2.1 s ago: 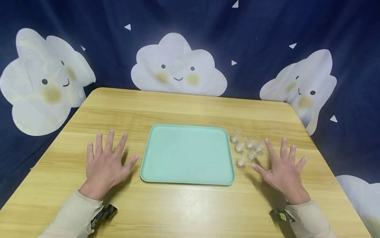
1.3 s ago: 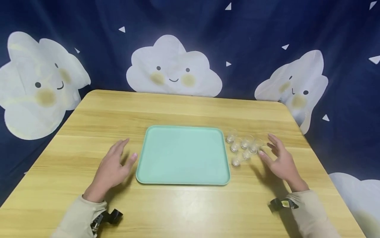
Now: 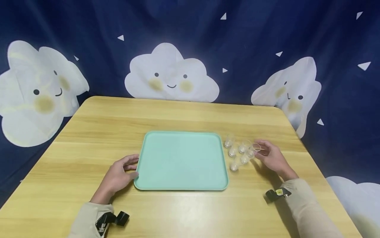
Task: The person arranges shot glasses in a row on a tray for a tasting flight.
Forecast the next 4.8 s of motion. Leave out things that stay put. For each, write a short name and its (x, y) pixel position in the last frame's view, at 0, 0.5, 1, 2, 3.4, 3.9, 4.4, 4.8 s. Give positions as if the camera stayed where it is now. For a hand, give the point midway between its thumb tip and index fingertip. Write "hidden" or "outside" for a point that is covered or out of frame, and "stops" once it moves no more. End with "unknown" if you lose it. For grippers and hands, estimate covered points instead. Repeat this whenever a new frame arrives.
clear shot glass: (255, 150) (255, 150) (257, 148) (258, 141) (234, 135) (222, 136) (210, 137) (200, 139)
right hand: (255, 147) (255, 149) (256, 146) (257, 138) (233, 133) (220, 133) (207, 135) (198, 136)

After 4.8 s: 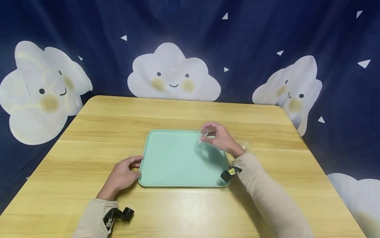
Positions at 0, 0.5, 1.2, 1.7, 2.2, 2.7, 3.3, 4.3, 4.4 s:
clear shot glass: (202, 137) (188, 139) (173, 144) (163, 147) (157, 150) (155, 151) stops
right hand: (200, 134) (184, 138) (168, 143) (158, 146) (153, 149) (152, 151) (151, 151) (171, 137) (175, 135)

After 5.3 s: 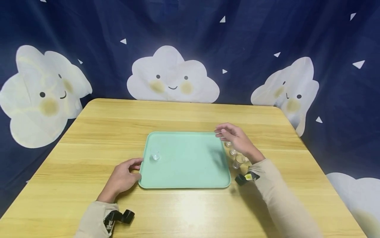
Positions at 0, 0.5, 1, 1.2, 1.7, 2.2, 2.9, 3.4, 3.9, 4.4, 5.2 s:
clear shot glass: (246, 159) (246, 159) (246, 159) (246, 159) (246, 159) (248, 157) (249, 157) (250, 154) (253, 151) (252, 147) (241, 144)
right hand: (218, 129) (240, 131) (251, 138) (254, 141) (252, 148) (248, 152) (248, 154) (249, 151) (251, 147) (251, 144) (240, 141)

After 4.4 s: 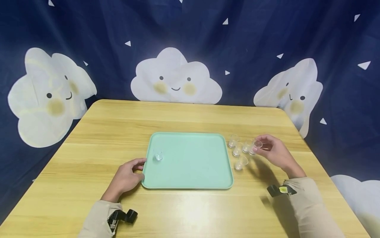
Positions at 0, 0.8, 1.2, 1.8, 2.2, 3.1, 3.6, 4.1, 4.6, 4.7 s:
clear shot glass: (255, 148) (244, 144) (238, 144) (227, 143) (221, 144) (204, 145) (196, 146) (186, 149) (179, 151) (178, 151)
right hand: (254, 145) (243, 142) (236, 141) (224, 141) (218, 142) (201, 143) (192, 144) (182, 147) (175, 149) (174, 149)

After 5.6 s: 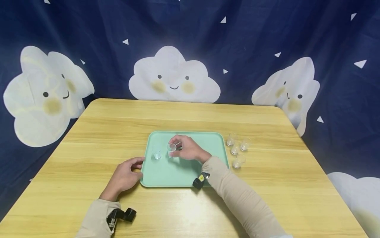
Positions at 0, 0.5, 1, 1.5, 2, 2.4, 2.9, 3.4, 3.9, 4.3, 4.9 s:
clear shot glass: (238, 163) (238, 163) (238, 163) (238, 163) (238, 163) (238, 163) (239, 161) (239, 161) (238, 159) (235, 157) (227, 154)
right hand: (168, 151) (169, 149) (189, 138) (220, 133) (237, 143) (238, 155) (236, 163) (236, 163) (234, 160) (232, 158) (224, 155)

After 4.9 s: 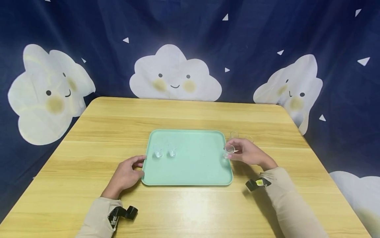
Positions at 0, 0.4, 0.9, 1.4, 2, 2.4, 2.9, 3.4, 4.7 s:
clear shot glass: (229, 153) (221, 151) (212, 150) (206, 150) (195, 149) (189, 150) (185, 149) stops
right hand: (226, 154) (217, 152) (209, 151) (201, 150) (192, 149) (185, 149) (181, 150) (180, 149) (203, 137)

